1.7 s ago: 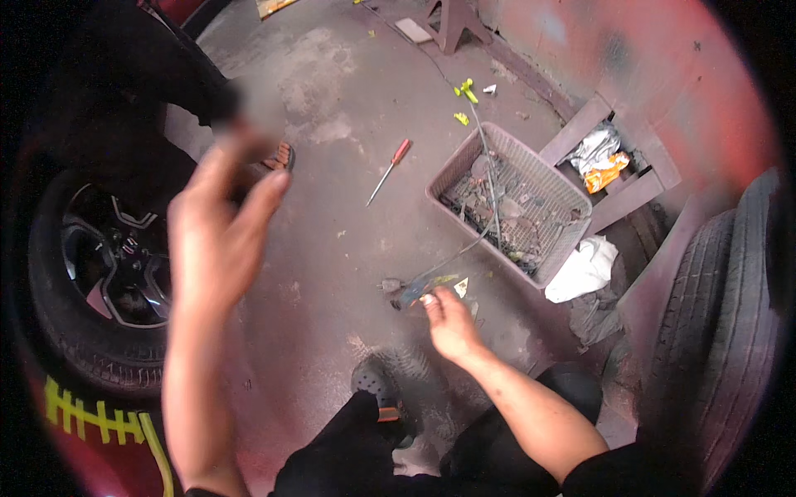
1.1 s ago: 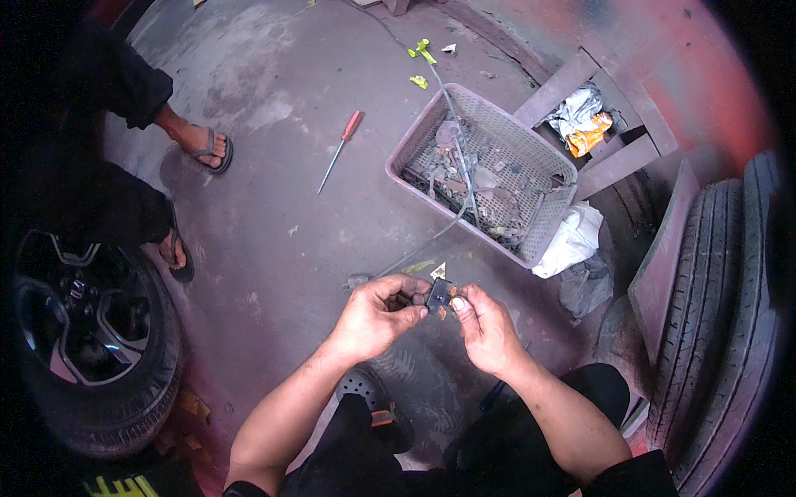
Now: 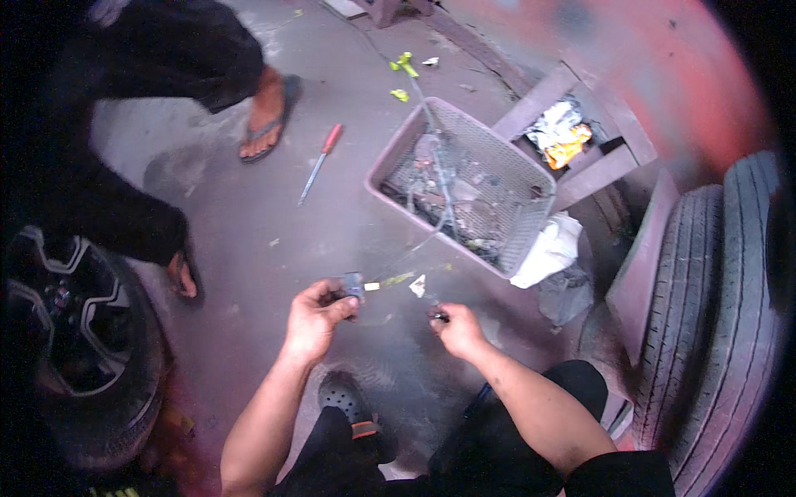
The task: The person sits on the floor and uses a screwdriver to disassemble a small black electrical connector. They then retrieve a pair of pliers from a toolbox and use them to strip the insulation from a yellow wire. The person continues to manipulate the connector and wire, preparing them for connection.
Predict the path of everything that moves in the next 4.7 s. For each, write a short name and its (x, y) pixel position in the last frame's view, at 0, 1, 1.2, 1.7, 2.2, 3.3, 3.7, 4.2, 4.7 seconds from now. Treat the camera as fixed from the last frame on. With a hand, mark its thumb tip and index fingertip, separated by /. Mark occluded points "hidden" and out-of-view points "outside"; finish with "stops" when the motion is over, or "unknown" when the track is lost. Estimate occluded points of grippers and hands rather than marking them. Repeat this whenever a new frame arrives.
small black plug adapter: (353, 287) (379, 310) (378, 313) (384, 321) (392, 319) (406, 333) (400, 324) (408, 317) (408, 321)
left hand: (356, 301)/(354, 288) (376, 320)/(379, 304) (377, 321)/(378, 297) (381, 337)/(385, 301) (381, 329)/(393, 311) (388, 329)/(391, 335) (378, 322)/(383, 327) (388, 330)/(391, 325) (386, 326)/(389, 327)
right hand: (434, 320)/(431, 314) (392, 326)/(389, 309) (397, 337)/(393, 316) (400, 344)/(401, 341) (401, 337)/(410, 311) (409, 320)/(404, 311) (411, 326)/(405, 312) (409, 326)/(408, 301) (411, 331)/(407, 309)

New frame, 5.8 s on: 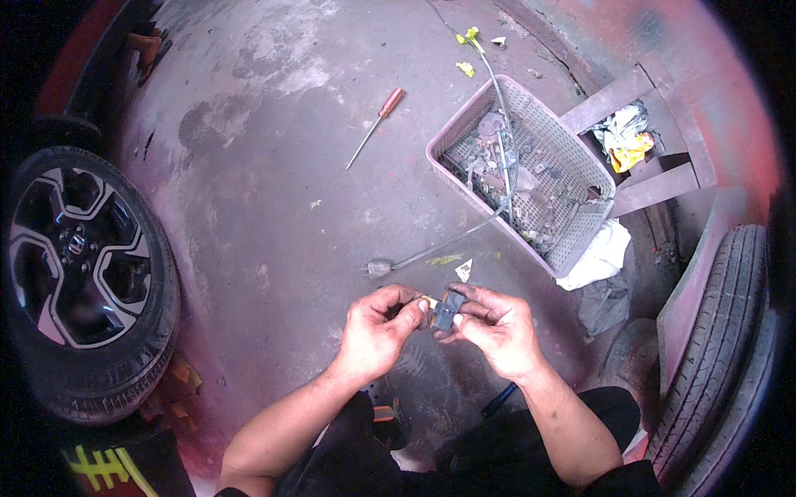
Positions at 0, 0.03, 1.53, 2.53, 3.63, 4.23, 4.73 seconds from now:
small black plug adapter: (446, 311) (447, 311) (445, 313) (399, 320) (369, 319) (374, 312) (390, 315)
left hand: (423, 305)/(426, 306) (423, 306)/(426, 305) (436, 323)/(433, 305) (392, 319)/(398, 306) (358, 329)/(361, 318) (366, 316)/(373, 302) (374, 316)/(381, 307)
right hand: (459, 319)/(449, 287) (458, 319)/(449, 288) (457, 328)/(448, 298) (404, 347)/(398, 308) (379, 332)/(375, 321) (395, 325)/(378, 322) (392, 327)/(392, 305)

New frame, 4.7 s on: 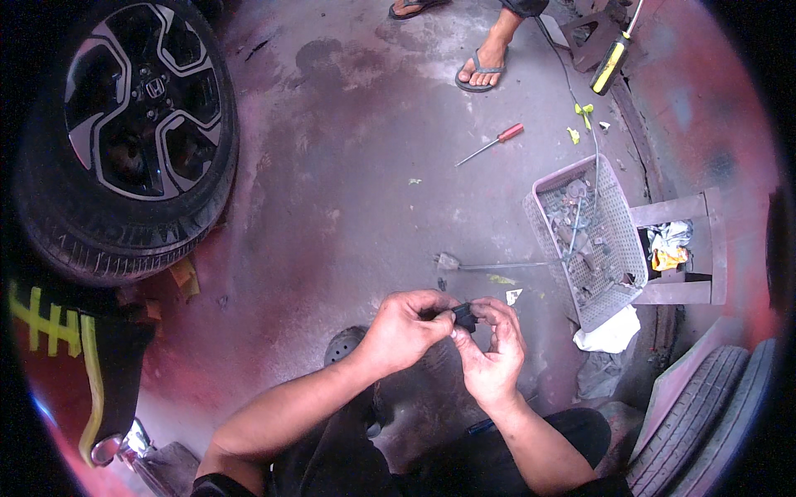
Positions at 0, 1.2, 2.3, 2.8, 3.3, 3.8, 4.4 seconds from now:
small black plug adapter: (463, 318) (461, 304) (486, 312) (477, 313) (545, 295) (533, 302) (536, 301)
yellow and black screwdriver: (622, 42) (622, 42) (622, 42) (622, 42) (622, 42) (552, 112) (443, 257)
left hand: (447, 314)/(454, 308) (440, 301)/(448, 292) (465, 330)/(461, 326) (462, 327)/(459, 318) (592, 89)/(572, 38) (642, 21)/(630, 2) (447, 266)/(455, 243)
right hand: (459, 330)/(475, 309) (459, 315)/(466, 293) (485, 317)/(489, 293) (477, 318)/(485, 296) (542, 297)/(549, 280) (553, 307)/(554, 282) (554, 295)/(539, 297)

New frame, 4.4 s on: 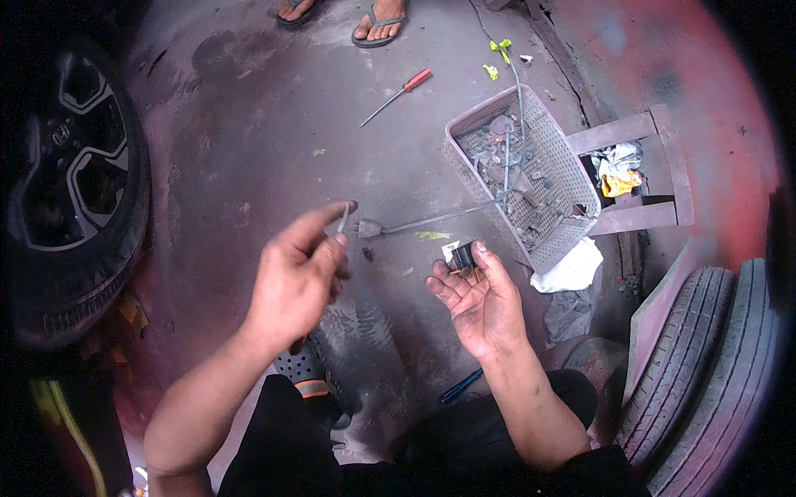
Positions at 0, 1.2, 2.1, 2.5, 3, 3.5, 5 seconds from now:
small black plug adapter: (464, 257) (441, 267) (442, 266) (426, 267) (517, 338) (527, 350) (512, 399)
yellow and black screwdriver: (341, 229) (419, 278) (425, 272) (405, 264) (485, 336) (458, 343) (481, 386)
left hand: (342, 239)/(349, 211) (413, 287)/(416, 276) (421, 278)/(418, 257) (406, 284)/(405, 258) (497, 354)/(492, 327) (461, 371)/(463, 342) (478, 414)/(476, 406)
right hand: (484, 246)/(467, 252) (457, 262)/(453, 263) (458, 268)/(457, 265) (446, 278)/(443, 263) (534, 345)/(528, 335) (548, 355)/(536, 346) (514, 400)/(517, 390)

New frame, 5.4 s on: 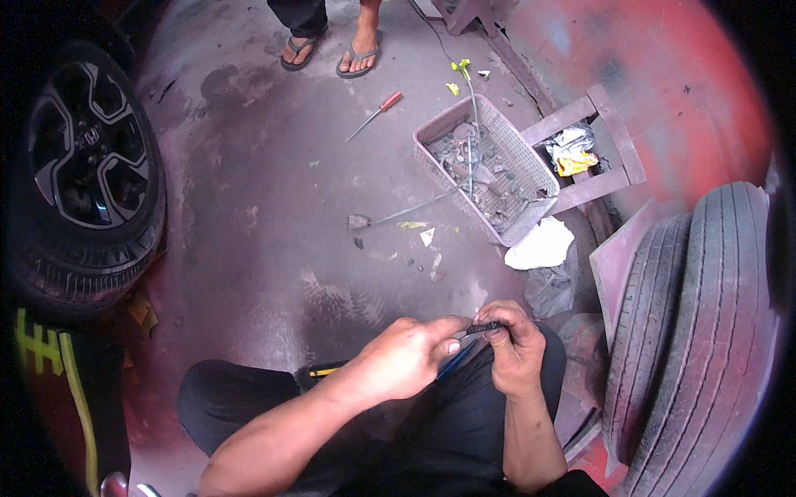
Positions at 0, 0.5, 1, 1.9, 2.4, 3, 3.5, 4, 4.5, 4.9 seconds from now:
small black plug adapter: (484, 328) (488, 318) (518, 348) (513, 339) (518, 335) (529, 336) (533, 344) (530, 344) (531, 339) (531, 337)
yellow and black screwdriver: (338, 370) (356, 376) (372, 381) (388, 379) (387, 367) (384, 349) (410, 358) stops
left hand: (453, 346)/(460, 323) (456, 333)/(462, 310) (486, 360)/(493, 335) (491, 340)/(495, 324) (497, 338)/(498, 325) (468, 337)/(474, 318) (504, 350)/(507, 338) (502, 351)/(502, 340) (504, 348)/(508, 333) (507, 344)/(509, 332)
right hand: (485, 326)/(485, 317) (485, 321)/(489, 310) (516, 354)/(522, 339) (515, 354)/(522, 334) (521, 347)/(528, 328) (530, 347)/(540, 323) (528, 350)/(533, 328) (525, 349)/(530, 331) (526, 345)/(531, 328) (528, 343)/(530, 325)

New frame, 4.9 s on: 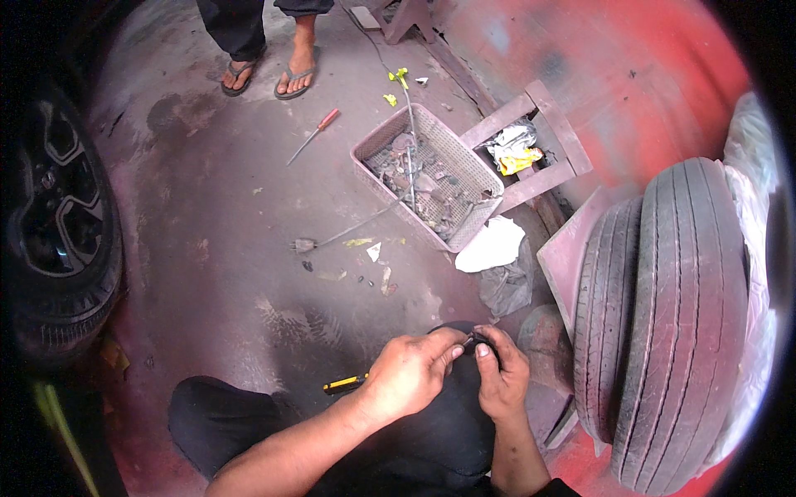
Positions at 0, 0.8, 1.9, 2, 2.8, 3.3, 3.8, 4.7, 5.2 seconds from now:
small black plug adapter: (483, 342) (481, 341) (473, 339) (472, 337) (484, 356) stops
yellow and black screwdriver: (363, 379) (363, 381) (366, 396) (363, 397) (344, 381) (354, 385) (353, 389) (360, 402) (362, 401)
left hand: (458, 353)/(459, 340) (454, 350)/(457, 339) (453, 335)/(456, 321) (453, 334)/(455, 321) (440, 352)/(433, 343) (450, 362)/(449, 352) (451, 362)/(452, 358) (455, 360)/(447, 360) (453, 361)/(445, 361)
right hand: (481, 348)/(480, 330) (478, 344)/(479, 326) (463, 346)/(474, 323) (463, 346)/(473, 324) (471, 352)/(477, 331) (471, 366)/(474, 345) (472, 366)/(474, 348) (476, 367)/(482, 355) (479, 365)/(481, 360)

